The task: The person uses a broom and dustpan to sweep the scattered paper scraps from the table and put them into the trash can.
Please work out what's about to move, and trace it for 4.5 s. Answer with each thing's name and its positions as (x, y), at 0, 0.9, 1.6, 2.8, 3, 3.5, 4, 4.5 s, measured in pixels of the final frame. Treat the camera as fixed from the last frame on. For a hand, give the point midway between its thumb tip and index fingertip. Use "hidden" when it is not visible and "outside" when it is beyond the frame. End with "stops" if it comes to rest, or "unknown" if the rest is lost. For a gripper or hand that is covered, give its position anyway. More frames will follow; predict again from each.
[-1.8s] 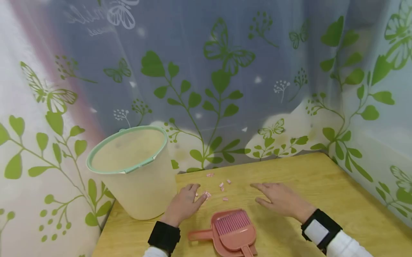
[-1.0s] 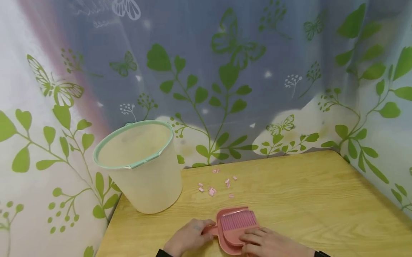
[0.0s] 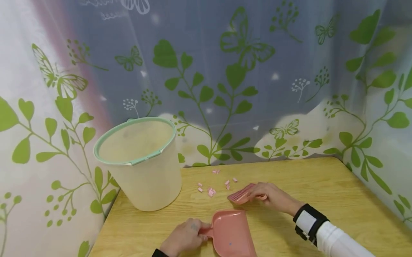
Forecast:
pink dustpan: (230, 234) (231, 232) (230, 227) (226, 228) (230, 230) (230, 227) stops
pink hand brush: (245, 193) (261, 201) (264, 208) (234, 222) (235, 200) (242, 175) (254, 184) (264, 201)
pink paper scrap: (235, 180) (235, 180) (235, 180) (235, 180) (237, 183) (240, 191) (244, 199) (253, 212)
right hand: (251, 194) (263, 200) (266, 204) (236, 205) (239, 184) (241, 174) (257, 183) (266, 196)

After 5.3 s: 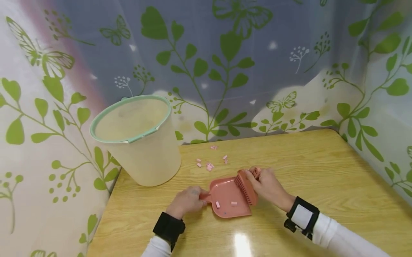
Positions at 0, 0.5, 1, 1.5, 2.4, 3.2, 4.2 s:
pink hand brush: (247, 186) (231, 178) (233, 159) (248, 161) (261, 177) (234, 169) (269, 162)
pink paper scrap: (234, 203) (220, 210) stops
pink paper scrap: (226, 161) (233, 164) (240, 167) (247, 170) (258, 189) (223, 205) (223, 205)
pink paper scrap: (225, 157) (225, 157) (225, 157) (225, 157) (225, 157) hidden (263, 190)
right hand: (245, 175) (232, 162) (232, 158) (250, 161) (256, 174) (234, 159) (267, 161)

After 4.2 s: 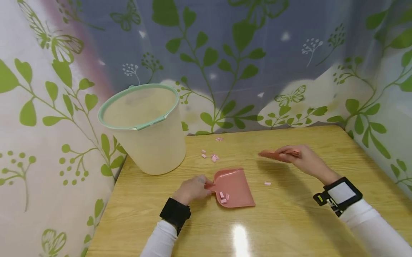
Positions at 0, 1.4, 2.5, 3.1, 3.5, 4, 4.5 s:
pink hand brush: (276, 156) (233, 165) (234, 154) (242, 159) (261, 158) (265, 166) (264, 183)
pink paper scrap: (267, 183) (225, 193) stops
right hand: (273, 154) (235, 155) (238, 153) (248, 157) (262, 155) (259, 161) (256, 171)

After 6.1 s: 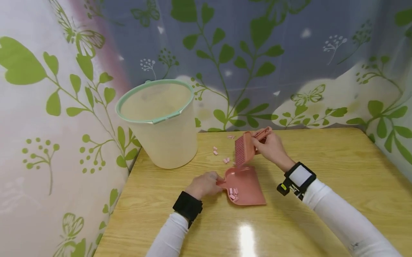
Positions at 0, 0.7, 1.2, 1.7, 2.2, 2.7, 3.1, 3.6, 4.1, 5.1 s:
pink hand brush: (245, 148) (261, 151) (277, 147) (293, 156) (268, 175) (254, 181) (248, 160) (241, 135) (252, 136) (270, 158)
pink paper scrap: hidden hidden (270, 166) (265, 176) (261, 183) hidden hidden hidden hidden hidden
right hand: (250, 138) (265, 142) (273, 146) (284, 156) (268, 166) (254, 174) (250, 146) (243, 134) (249, 139) (272, 154)

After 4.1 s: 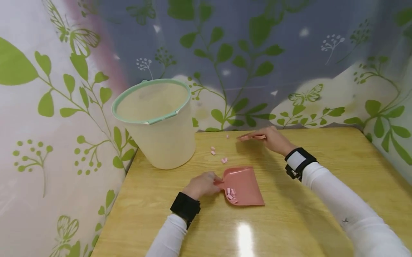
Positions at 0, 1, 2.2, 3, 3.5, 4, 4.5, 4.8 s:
pink hand brush: (250, 136) (267, 158) (260, 184) (242, 142) (236, 136) (266, 120) (263, 153) (276, 157)
pink paper scrap: hidden hidden (255, 182) (239, 193) stops
pink paper scrap: (227, 136) (227, 136) (227, 136) (227, 136) (227, 136) (227, 136) (251, 157) (269, 172)
right hand: (246, 139) (270, 154) (257, 177) (247, 131) (242, 129) (265, 117) (265, 152) (276, 160)

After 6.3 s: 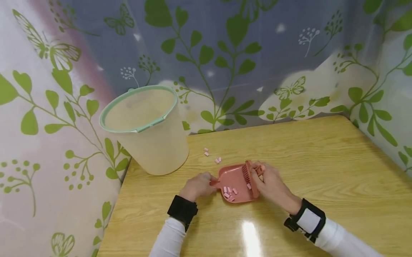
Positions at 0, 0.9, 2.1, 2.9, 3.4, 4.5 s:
pink dustpan: (236, 184) (212, 195) (188, 179) (179, 151) (167, 131) (138, 107)
pink hand brush: (252, 178) (226, 200) (228, 185) (237, 191) stops
left hand: (217, 182) (194, 196) (170, 181) (156, 157) (145, 137) (126, 112)
right hand: (250, 168) (233, 202) (235, 188) (241, 192) (240, 193) (243, 197)

